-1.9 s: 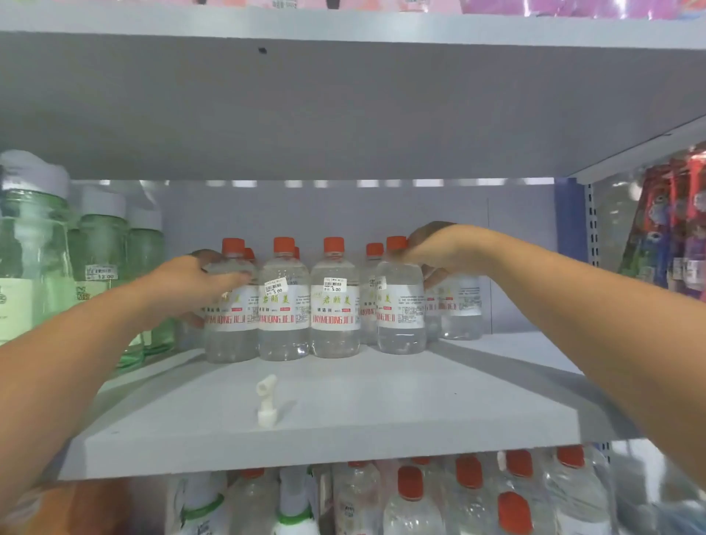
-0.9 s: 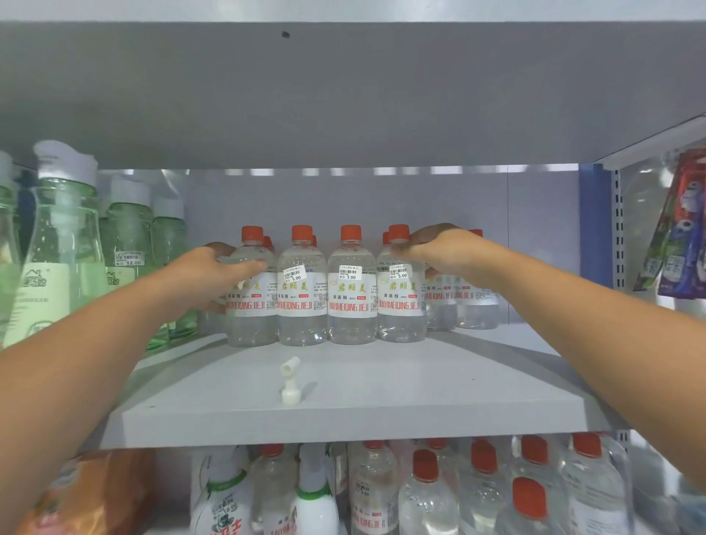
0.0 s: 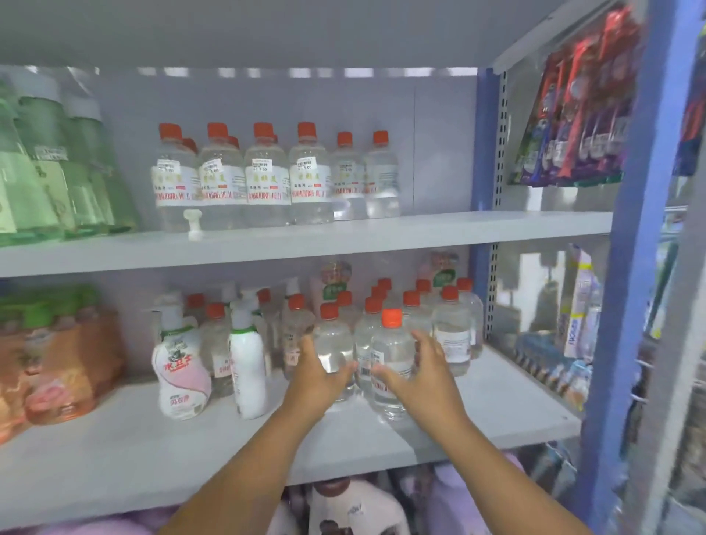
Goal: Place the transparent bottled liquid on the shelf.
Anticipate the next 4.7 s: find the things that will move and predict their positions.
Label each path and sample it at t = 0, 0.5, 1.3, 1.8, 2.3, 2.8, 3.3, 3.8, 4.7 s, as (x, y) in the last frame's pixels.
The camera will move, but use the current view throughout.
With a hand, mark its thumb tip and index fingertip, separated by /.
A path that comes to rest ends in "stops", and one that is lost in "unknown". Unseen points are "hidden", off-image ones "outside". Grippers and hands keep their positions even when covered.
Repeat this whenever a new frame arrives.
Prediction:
clear bottle with red cap: (332, 351) (340, 385) (370, 166) (362, 175) (353, 183) stops
clear bottle with red cap: (393, 365) (444, 391) (457, 161) (426, 172) (395, 179) stops
left hand: (360, 362)/(325, 337) (386, 418)/(336, 338) (416, 159)/(358, 137) (383, 143)/(366, 112) (373, 155)/(348, 138) (348, 127)/(347, 131) (358, 123)/(353, 121) (356, 124)/(350, 125) (351, 131)/(347, 133)
right hand: (367, 369)/(402, 331) (432, 407)/(433, 346) (440, 141)/(456, 145) (413, 160)/(428, 135) (390, 175)/(398, 153) (374, 128)/(388, 140) (384, 129)/(386, 141) (383, 125)/(386, 137) (384, 128)/(384, 133)

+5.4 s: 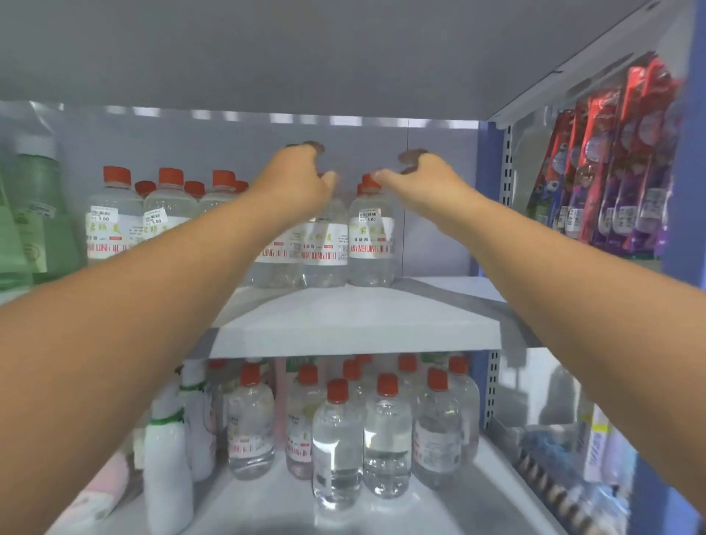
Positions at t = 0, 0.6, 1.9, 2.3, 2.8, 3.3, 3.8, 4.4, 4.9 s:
clear bottle with red cap: (336, 447) (338, 449) (47, 502) stops
clear bottle with red cap: (387, 438) (388, 430) (152, 491) stops
clear bottle with red cap: (304, 421) (304, 421) (304, 421) (306, 409) outside outside outside outside outside
clear bottle with red cap: (355, 392) (355, 392) (355, 392) (351, 411) (266, 493) (214, 463) stops
clear bottle with red cap: (437, 431) (437, 431) (437, 431) (437, 431) (437, 431) (437, 431) (437, 431) (380, 484) outside
clear bottle with red cap: (463, 406) (463, 406) (463, 406) (463, 406) (463, 406) (463, 406) (463, 406) (431, 434) (259, 481)
left hand: (333, 168)/(322, 144) (369, 455)/(319, 436) outside/(88, 517) (333, 423)/(298, 387) outside/(11, 525) (1, 527)/outside (417, 475)/(381, 429) (410, 520)/(374, 459) outside
right hand: (370, 167)/(394, 157) (369, 447)/(405, 416) (247, 474)/(274, 446) (333, 424)/(365, 385) (244, 505)/(282, 431) (186, 473)/(238, 408) (490, 417)/(496, 396) (415, 458)/(426, 436) (233, 505)/(261, 461)

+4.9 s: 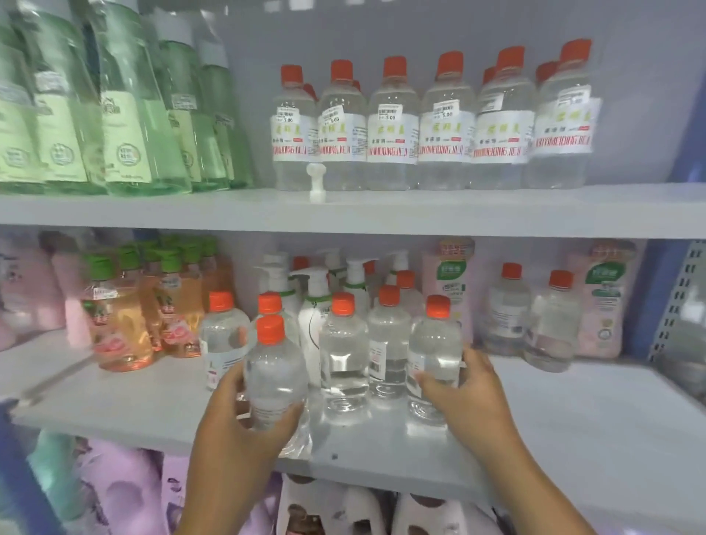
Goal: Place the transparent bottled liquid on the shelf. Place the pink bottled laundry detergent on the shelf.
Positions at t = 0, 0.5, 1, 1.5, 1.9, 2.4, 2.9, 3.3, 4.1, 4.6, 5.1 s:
clear bottle with red cap: (276, 384) (296, 373) stops
pink detergent pump bottle: (449, 281) (449, 281) (449, 281) (455, 300) (495, 309) (539, 391) outside outside outside outside outside
pink detergent pump bottle: (602, 296) (602, 296) (602, 296) (612, 302) (652, 323) (702, 424) outside outside outside outside outside
left hand: (305, 411)/(270, 363) (416, 408)/(396, 373) (491, 297)/(434, 287) (479, 298)/(424, 272) (525, 334)/(453, 298) (588, 436)/(511, 378) outside outside outside outside outside
right hand: (414, 375)/(432, 346) (489, 354)/(503, 338) (570, 303)/(598, 309) (565, 300)/(584, 303) (612, 331)/(637, 335) (632, 448)/(653, 414) outside/(369, 472) outside outside outside outside

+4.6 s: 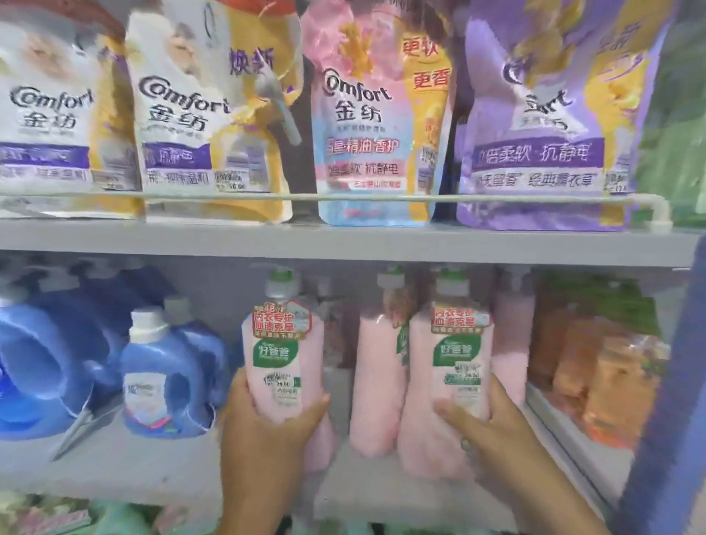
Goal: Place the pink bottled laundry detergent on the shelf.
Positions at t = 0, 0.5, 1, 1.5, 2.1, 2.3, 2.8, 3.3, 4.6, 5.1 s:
pink detergent pump bottle: (285, 373) (283, 344) (273, 348) stops
pink detergent pump bottle: (449, 377) (369, 360) (355, 351) (355, 351) (355, 351) (355, 351) (355, 351) (355, 351) (355, 351) (378, 351)
pink detergent pump bottle: (511, 340) (511, 340) (511, 340) (506, 331) (514, 338) (503, 336) (487, 330) (465, 322) stops
pink detergent pump bottle: hidden (437, 327) (437, 327) (442, 318) (447, 325) (448, 336) (446, 350) (511, 349) (502, 331) (502, 331)
left hand: (329, 403)/(272, 369) (306, 378)/(261, 348) (399, 405)/(406, 381) (463, 354)/(449, 340) (466, 361)/(434, 337) (460, 365)/(440, 354) (439, 397)/(430, 367) (456, 382)/(476, 363) (335, 401)/(344, 381) (271, 384)/(237, 360)
right hand: (430, 406)/(447, 370) (357, 383)/(367, 349) (440, 352)/(460, 342) (480, 359)/(504, 357) (502, 354)/(527, 348) (496, 351)/(515, 345) (494, 341)/(497, 341) (469, 361)/(528, 344) (392, 375)/(419, 345) (338, 391)/(409, 338)

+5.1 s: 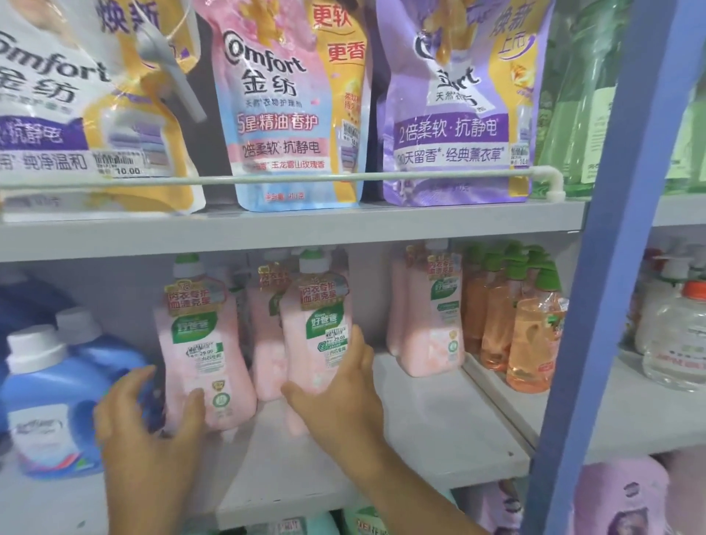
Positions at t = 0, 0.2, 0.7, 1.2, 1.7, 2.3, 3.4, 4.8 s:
pink detergent pump bottle: (203, 347) (202, 354) (229, 366) (372, 357) (472, 350) (473, 349) (401, 346) (357, 321)
pink detergent pump bottle: (320, 340) (387, 338) (453, 326) (438, 290) (438, 290) (438, 290) (461, 320) (429, 331)
pink detergent pump bottle: (339, 313) (339, 313) (339, 313) (337, 307) (335, 303) (359, 307) (356, 299) hidden
left hand: (205, 392)/(162, 372) (220, 371)/(173, 342) (216, 393)/(200, 354) (378, 389)/(343, 345) (365, 342)/(351, 344) (355, 314)/(347, 297) (393, 390)/(389, 343) (341, 350)/(327, 338)
right hand: (282, 387)/(350, 322) (350, 377)/(417, 319) (420, 355)/(473, 313) (387, 381)/(415, 326) (439, 361)/(493, 328) (439, 369)/(490, 327) (473, 333)/(485, 320) (463, 290)/(448, 319)

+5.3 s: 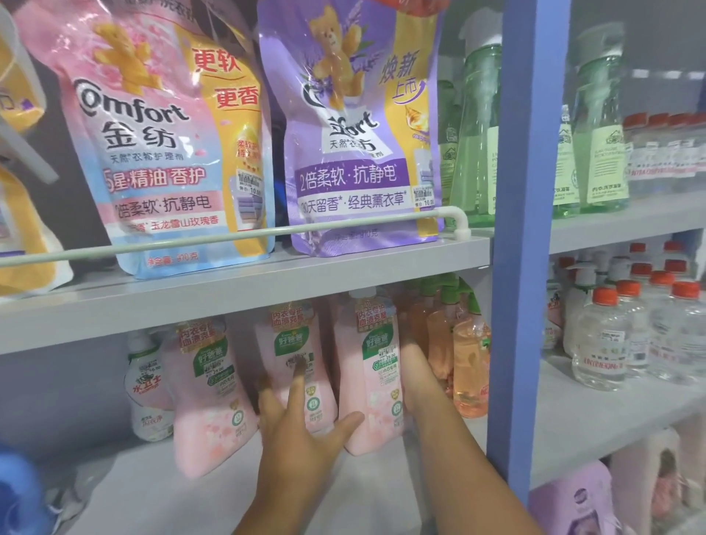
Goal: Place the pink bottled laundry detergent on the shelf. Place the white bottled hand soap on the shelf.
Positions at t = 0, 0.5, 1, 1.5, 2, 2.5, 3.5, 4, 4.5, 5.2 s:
pink detergent pump bottle: (372, 370) (371, 369) (386, 361) (375, 360) stops
pink detergent pump bottle: (210, 394) (210, 394) (210, 394) (210, 394) (206, 388) (213, 394) (301, 374) stops
left hand: (358, 413)/(301, 364) (339, 413)/(296, 365) (299, 410)/(285, 381) (297, 401)/(272, 391) (222, 419)/(163, 417) (233, 423)/(196, 405) (307, 439)/(280, 393) (298, 434)/(264, 399) (144, 417)/(133, 415) (164, 403)/(139, 406)
right hand: (395, 321)/(372, 361) (409, 330)/(399, 342) (347, 398)/(402, 344) (344, 387)/(397, 352) (346, 383)/(388, 359) (353, 385)/(388, 362) (351, 403)/(396, 353) (359, 399)/(419, 348) (180, 411)/(219, 382) (186, 404)/(205, 388)

